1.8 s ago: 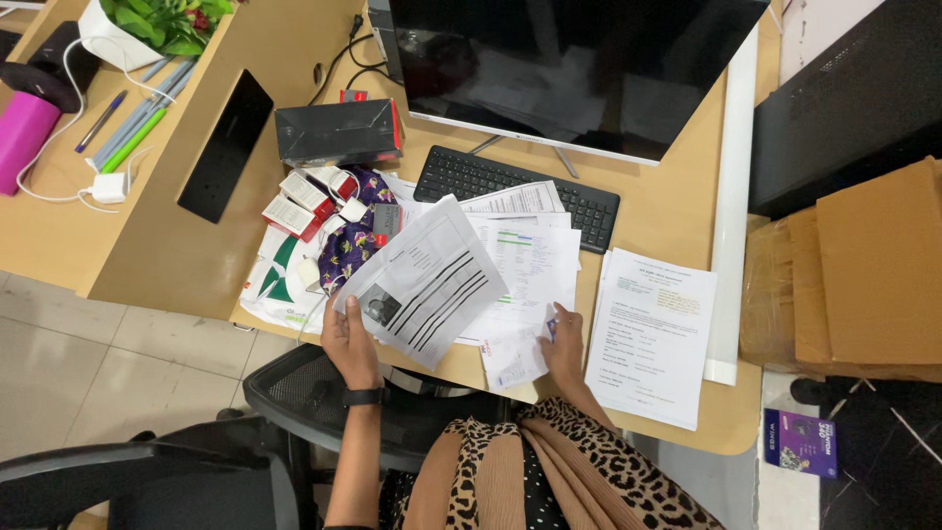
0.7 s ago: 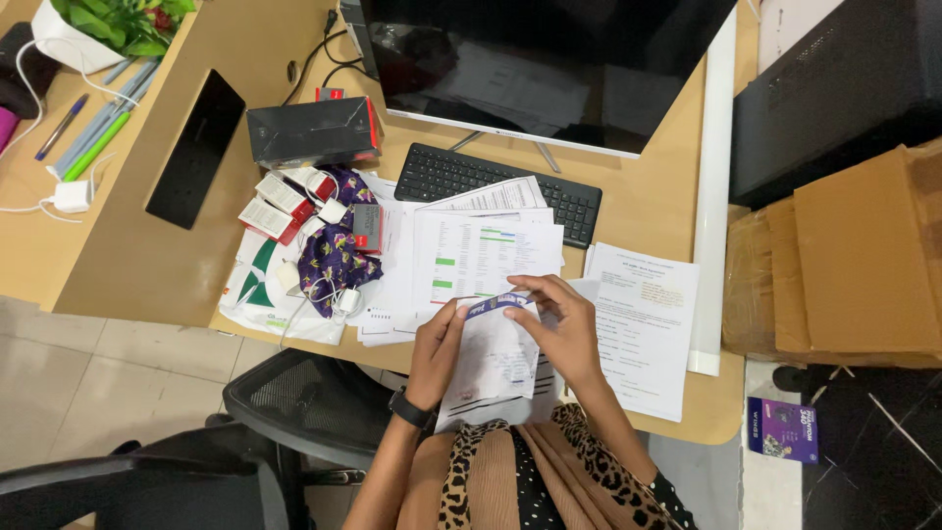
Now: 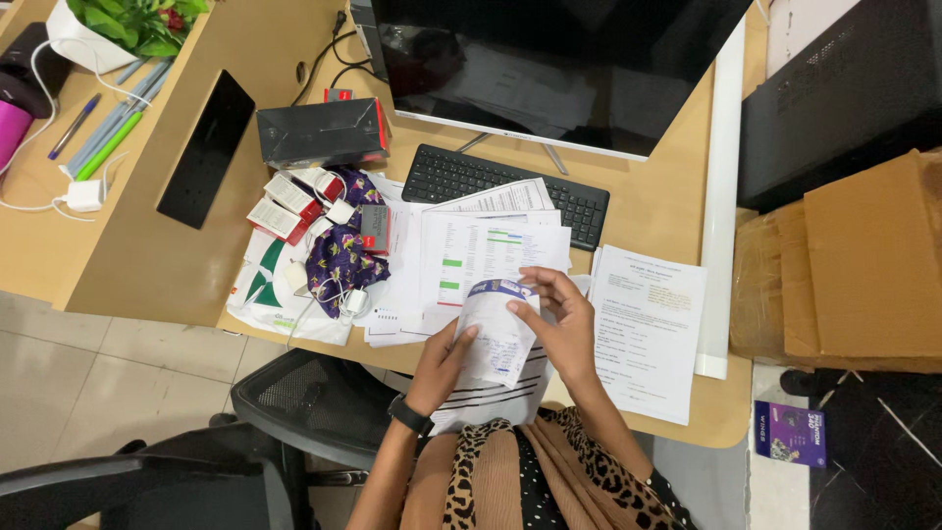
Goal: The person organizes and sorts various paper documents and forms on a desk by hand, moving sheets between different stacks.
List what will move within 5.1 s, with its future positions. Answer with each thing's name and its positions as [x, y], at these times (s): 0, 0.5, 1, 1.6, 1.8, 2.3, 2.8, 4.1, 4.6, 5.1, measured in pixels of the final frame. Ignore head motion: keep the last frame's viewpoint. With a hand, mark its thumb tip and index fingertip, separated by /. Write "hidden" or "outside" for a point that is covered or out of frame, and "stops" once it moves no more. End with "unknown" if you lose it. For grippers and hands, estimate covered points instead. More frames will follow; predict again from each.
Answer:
stack of printed documents: [493, 380] [364, 289] [379, 291] [390, 305] [394, 309] [447, 324] [443, 312] [407, 304] [367, 304] [351, 306]
small receipt with purple header: [495, 333] [346, 278] [353, 283] [360, 293] [368, 293] [384, 275] [384, 267] hidden hidden hidden
sheet with green highlighted tables: [493, 262] [493, 262] [498, 283] [503, 271] [528, 276] [432, 298] [437, 307] [381, 297] [352, 300] [334, 297]
curriculum vitae sheet with ruled lines: hidden hidden hidden [523, 287] [523, 287] [523, 287] [523, 287] [523, 287] [523, 287] [482, 287]
left hand: [472, 331]/[480, 321] [335, 301]/[334, 287] [342, 301]/[340, 285] [347, 306]/[352, 292] [352, 308]/[359, 295] [408, 298]/[415, 285] [406, 296]/[419, 282] [373, 300]/[372, 291] [342, 314]/[339, 309] [325, 317]/[321, 312]
right hand: [510, 305]/[518, 277] [529, 312]/[552, 274] [513, 334]/[538, 294] [537, 318]/[529, 294] [552, 307]/[552, 285] [482, 368]/[444, 328] [484, 384]/[439, 336] [450, 394]/[437, 350] [514, 324]/[527, 279] [519, 319]/[524, 313]

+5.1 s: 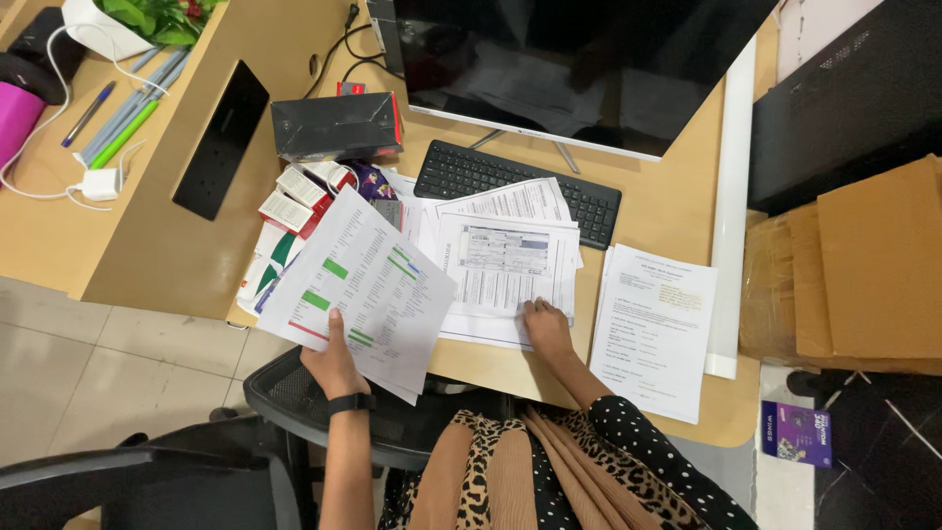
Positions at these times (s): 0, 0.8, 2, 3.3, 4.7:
stack of printed documents: [362, 300] [387, 308] [471, 317] [428, 315] [484, 313]
sheet with green highlighted tables: [361, 290] [387, 305] hidden hidden hidden
curriculum vitae sheet with ruled lines: [503, 283] [499, 277] [481, 320] [436, 309] [489, 302]
small gridded form slip: [506, 249] [524, 264] [561, 270] [555, 267] [459, 302]
left hand: [337, 311]/[331, 307] [369, 314]/[365, 311] [447, 314]/[453, 302] [407, 317]/[403, 311] [442, 308]/[451, 307]
right hand: [526, 315]/[530, 310] [519, 322]/[523, 319] [470, 395]/[473, 391] [559, 306]/[557, 297] [457, 373]/[448, 307]

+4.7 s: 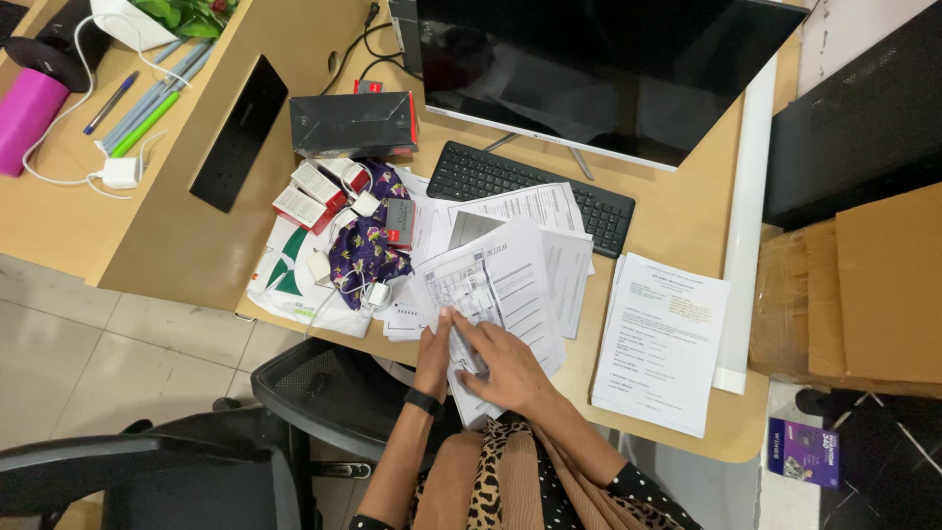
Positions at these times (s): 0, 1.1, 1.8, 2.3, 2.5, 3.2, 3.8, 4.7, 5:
stack of printed documents: [490, 317] [407, 324] [422, 334] [461, 334] [461, 329] [451, 309] [398, 291] [385, 296] [380, 296]
curriculum vitae sheet with ruled lines: [503, 302] [414, 320] [431, 328] hidden hidden hidden hidden hidden hidden
small gridded form slip: [467, 305] [397, 322] [408, 323] hidden hidden hidden hidden hidden hidden
gray shaded photocopy sheet: [508, 236] [517, 280] [550, 272] [458, 292] [460, 294] [476, 302] [405, 290] [393, 299] [387, 299]
left hand: [449, 310]/[457, 309] [365, 316]/[372, 315] [375, 322]/[389, 323] [429, 317]/[441, 310] [427, 319]/[438, 310] [397, 306]/[421, 297] [383, 308]/[382, 301] [365, 320]/[369, 317] [358, 324]/[362, 318]
right hand: [462, 375]/[456, 309] [532, 334]/[534, 303] [553, 321]/[543, 293] [503, 379]/[453, 341] [501, 379]/[453, 341] [488, 373]/[442, 345] [497, 338]/[498, 307] [552, 328]/[549, 317] [555, 325]/[553, 317]

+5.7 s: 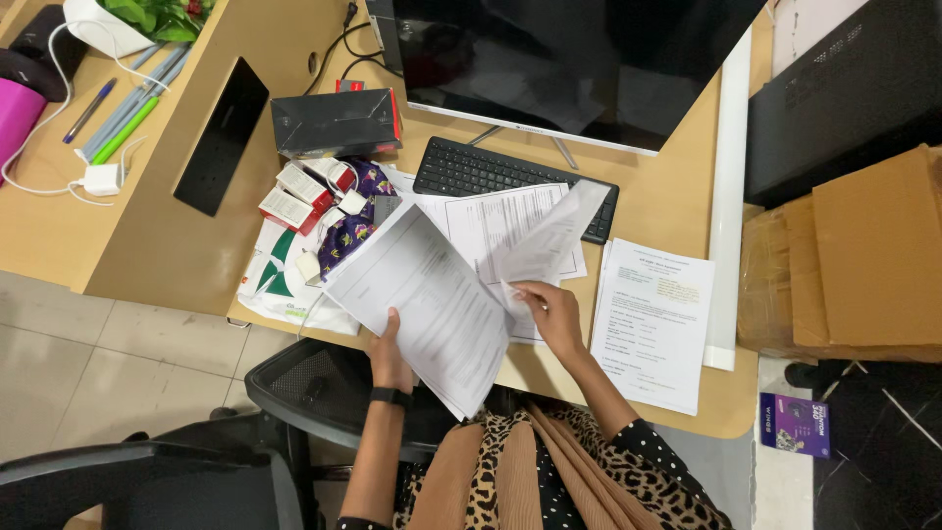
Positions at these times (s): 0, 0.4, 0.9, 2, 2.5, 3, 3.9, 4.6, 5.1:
stack of printed documents: [417, 309] [420, 309] [461, 324] [478, 326] [471, 323] [494, 319] [504, 296] [509, 293] [517, 286]
gray shaded photocopy sheet: [419, 309] [424, 306] [455, 327] hidden hidden hidden hidden hidden hidden
resume sheet with portrait photo: [542, 250] [529, 319] [506, 296] [476, 313] [470, 311] [494, 312] [507, 298] [514, 294] [527, 285]
left hand: [390, 310]/[384, 306] [396, 296]/[403, 290] [440, 295]/[446, 290] [433, 308]/[428, 303] [433, 313]/[426, 300] [446, 308]/[448, 293] [451, 295]/[443, 270] [451, 301]/[449, 283] [472, 312]/[465, 294]
right hand: [524, 298]/[519, 281] [523, 322]/[520, 305] [531, 282]/[515, 260] [518, 314]/[528, 300] [511, 316]/[518, 299] [532, 316]/[535, 305] [556, 304]/[561, 277] [567, 307]/[567, 286] [585, 319]/[586, 300]

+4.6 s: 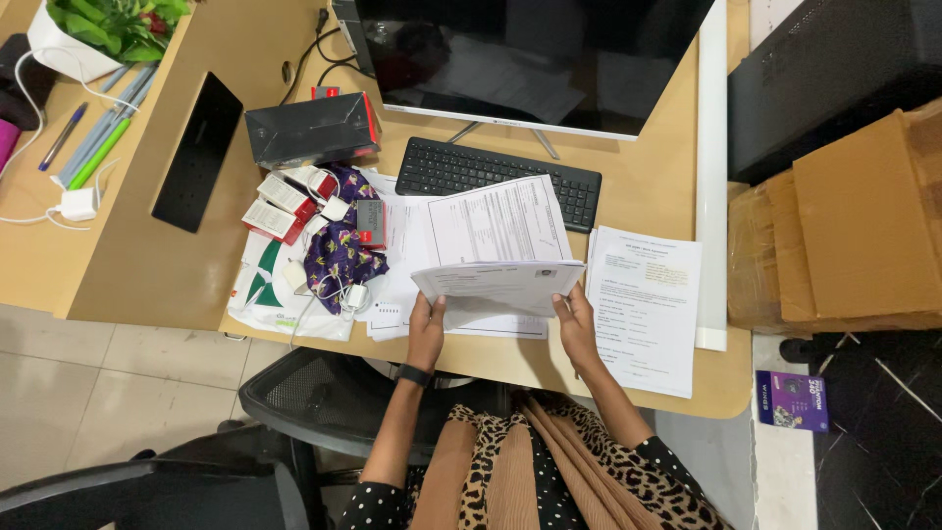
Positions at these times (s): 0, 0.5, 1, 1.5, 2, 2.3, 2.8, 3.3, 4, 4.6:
stack of printed documents: [497, 287] [508, 279] [625, 317] [629, 325] [625, 326] [622, 326] [644, 318] stops
resume sheet with portrait photo: [497, 289] [508, 279] [626, 314] [629, 322] [625, 324] [622, 325] [644, 318] stops
left hand: [440, 301]/[437, 283] [463, 309]/[455, 292] [566, 323]/[561, 311] [575, 331]/[568, 323] [571, 324]/[541, 307] [581, 331]/[550, 313] [621, 402]/[584, 324] [600, 393]/[589, 326] [595, 399]/[579, 322] [452, 342]/[425, 318]
right hand: [555, 297]/[555, 275] [575, 307]/[575, 288] [679, 358]/[689, 337] [681, 365]/[691, 344] [671, 380]/[689, 370] [658, 385]/[676, 371] [648, 300]/[671, 275] [623, 259]/[636, 250] [601, 260]/[616, 235] [497, 334]/[495, 298]

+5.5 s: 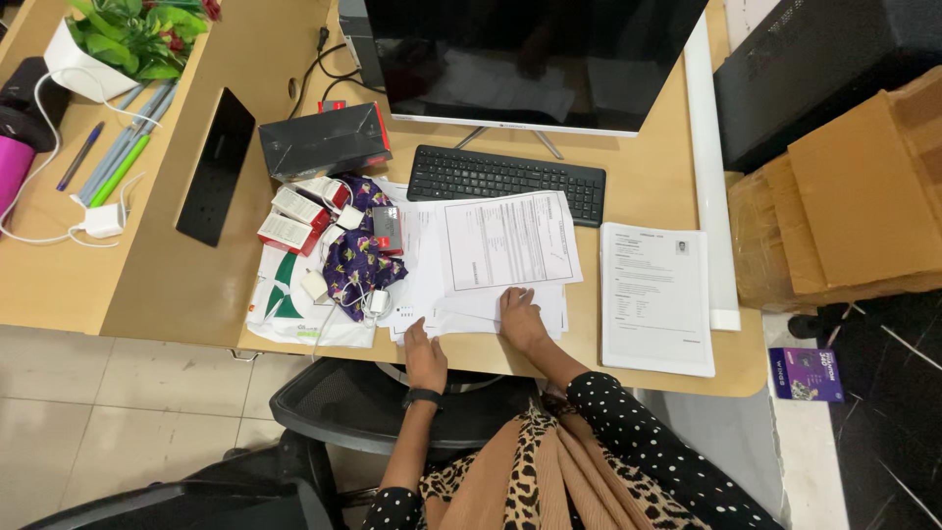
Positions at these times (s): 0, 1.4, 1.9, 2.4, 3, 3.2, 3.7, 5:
printed form with black border: [511, 243] [501, 287] [489, 296] [453, 300] [407, 294] [423, 302] [444, 323] hidden
blank white sheet: [493, 303] [544, 306] [530, 322] [507, 326] [509, 300] [565, 252] [511, 267] [468, 326]
left hand: [435, 340]/[421, 320] [456, 346]/[449, 329] [458, 335]/[449, 323] [427, 329]/[424, 318] [383, 334]/[374, 325] [391, 333]/[382, 321] [421, 339]/[420, 330] [439, 331]/[435, 325]
right hand: [508, 323]/[513, 289] [549, 330]/[560, 326] [547, 330]/[549, 316] [544, 324]/[546, 317] [554, 319]/[559, 306] [599, 302]/[607, 290] [554, 305]/[557, 293] [528, 342]/[519, 325]

